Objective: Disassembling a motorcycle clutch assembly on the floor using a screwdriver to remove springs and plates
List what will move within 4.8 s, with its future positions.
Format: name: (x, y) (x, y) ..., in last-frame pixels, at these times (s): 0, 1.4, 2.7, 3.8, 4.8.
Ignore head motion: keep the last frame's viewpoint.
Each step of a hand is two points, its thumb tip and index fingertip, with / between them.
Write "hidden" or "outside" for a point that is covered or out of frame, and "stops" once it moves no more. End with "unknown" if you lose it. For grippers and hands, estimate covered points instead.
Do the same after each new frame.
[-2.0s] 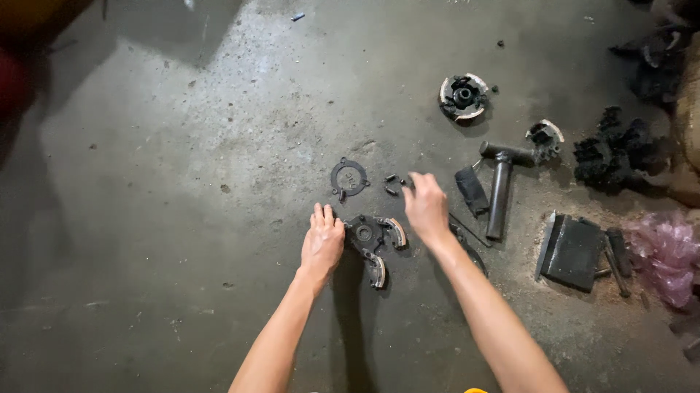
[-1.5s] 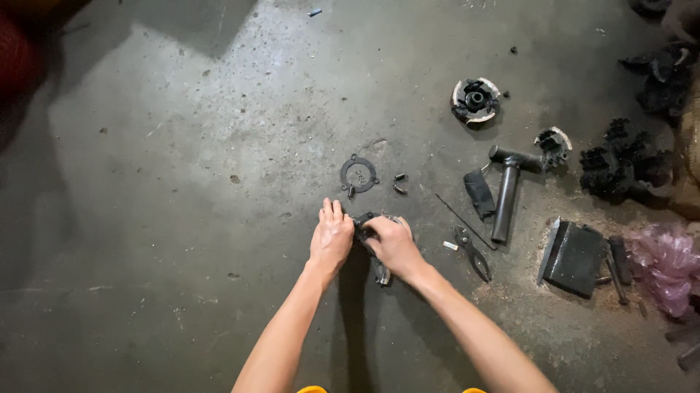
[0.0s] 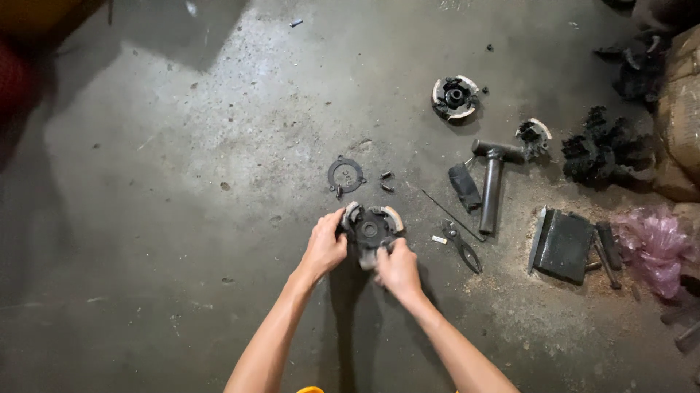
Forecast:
three-shoe centrifugal clutch assembly: (371, 229) (363, 234) (361, 227) (355, 224) (360, 237)
left hand: (343, 236)/(346, 210) (336, 243)/(344, 200) (344, 251)/(336, 200) (330, 246)/(324, 211) (371, 281)/(346, 211)
right hand: (374, 253)/(381, 257) (389, 247)/(392, 250) (390, 236)/(395, 237) (356, 251)/(368, 202) (357, 264)/(370, 205)

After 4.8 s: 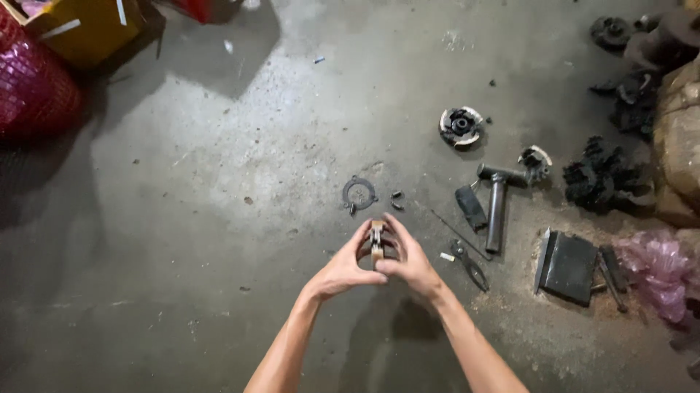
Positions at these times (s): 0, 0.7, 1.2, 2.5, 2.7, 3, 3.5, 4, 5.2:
three-shoe centrifugal clutch assembly: (377, 243) (403, 253) (397, 261) (383, 232) stops
small clutch spring: (397, 205) (397, 205) (397, 205) (398, 209) (388, 228) (379, 237) (387, 240) (392, 241) hidden
left hand: (386, 285)/(364, 222) (402, 295)/(378, 212) (407, 294)/(374, 223) (369, 244)/(373, 229) (379, 235)/(381, 224) (377, 241)/(374, 233) (391, 250)/(390, 245) (388, 250)/(390, 243) (380, 245)/(369, 226)
right hand: (373, 269)/(386, 217) (446, 237)/(418, 221) (437, 243)/(414, 235) (401, 213)/(399, 212) (395, 229)/(390, 229) (384, 246)/(384, 237) (391, 240)/(391, 239) (396, 243)/(398, 232) (394, 250)/(392, 245)

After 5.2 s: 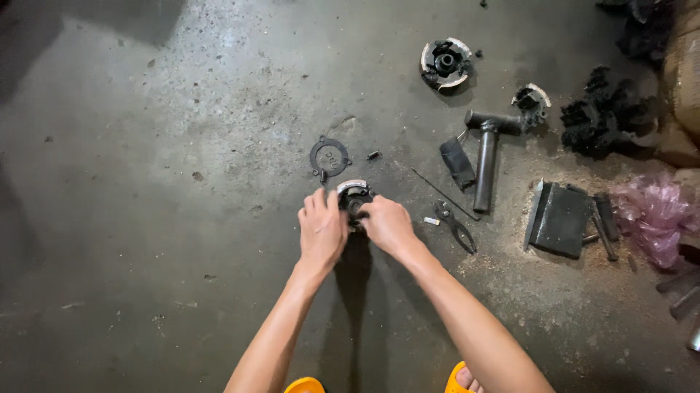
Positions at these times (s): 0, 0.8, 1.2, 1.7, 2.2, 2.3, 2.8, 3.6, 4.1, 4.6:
three-shoe centrifugal clutch assembly: (354, 204) (360, 213) (367, 212) (366, 211) (369, 214) (369, 214) (369, 208) (367, 217) (377, 220) (378, 216)
thin metal rod tool: (444, 194) (411, 179) (386, 212) (377, 212) (370, 221) (369, 221) (367, 216) hidden hidden hidden
small clutch spring: (373, 155) (373, 155) (373, 155) (373, 155) (373, 155) (373, 155) (373, 155) (373, 155) (380, 158) (380, 203)
left hand: (349, 219)/(335, 198) (345, 233)/(323, 205) (363, 236)/(343, 196) (359, 224)/(343, 197) (360, 223)/(348, 204) (360, 222)/(348, 205) (357, 216)/(347, 205) (358, 212)/(350, 204) (375, 253)/(356, 203) (374, 214)/(378, 206)
right hand: (365, 221)/(363, 215) (415, 186)/(412, 179) (386, 215)/(393, 217) (382, 213)/(384, 215) (378, 228)/(376, 226) (378, 228)/(375, 226) (375, 220)/(372, 221) (375, 192)/(382, 196) (386, 166)/(384, 154) (385, 212)/(382, 203)

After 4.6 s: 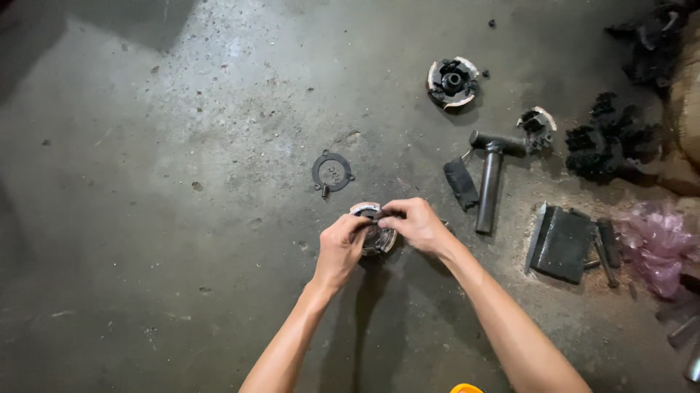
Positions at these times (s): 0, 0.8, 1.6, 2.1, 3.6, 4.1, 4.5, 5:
thin metal rod tool: hidden (403, 216) (411, 214) (374, 229) hidden (404, 225) (382, 191) (391, 229)
small clutch spring: (325, 191) (325, 191) (325, 191) (325, 191) (325, 191) (318, 185) (362, 199) (340, 203)
left hand: (368, 229)/(374, 222) (361, 235)/(363, 237) (355, 235)/(342, 209) (364, 230)/(352, 210) (359, 248)/(335, 222) (326, 194)/(322, 187) (364, 214)/(365, 209) (342, 212)/(343, 210)
right hand: (380, 227)/(378, 217) (400, 226)/(397, 216) (389, 218)/(394, 219) (380, 235)/(375, 233) (391, 225)/(390, 221) (407, 230)/(404, 225) (368, 204)/(368, 201) (387, 235)/(386, 243)

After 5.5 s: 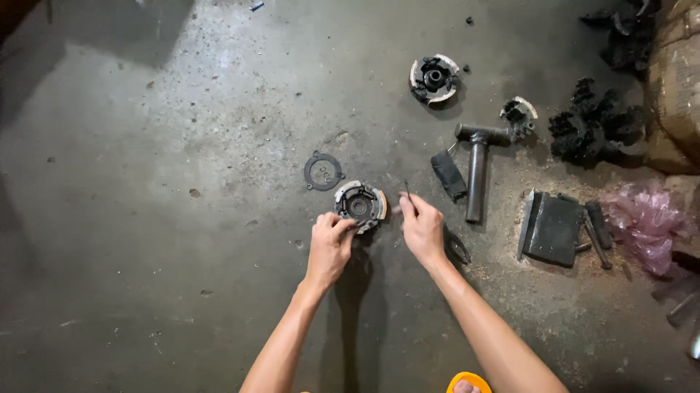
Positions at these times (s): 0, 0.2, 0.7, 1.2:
thin metal rod tool: (409, 195) (407, 205) (399, 209) (391, 212)
left hand: (355, 230)/(356, 228) (361, 223)/(361, 222) (362, 238)/(338, 204) (344, 231)/(332, 193)
right hand: (403, 201)/(395, 197) (402, 211)/(395, 208) (383, 213)/(381, 198) (395, 217)/(395, 216)

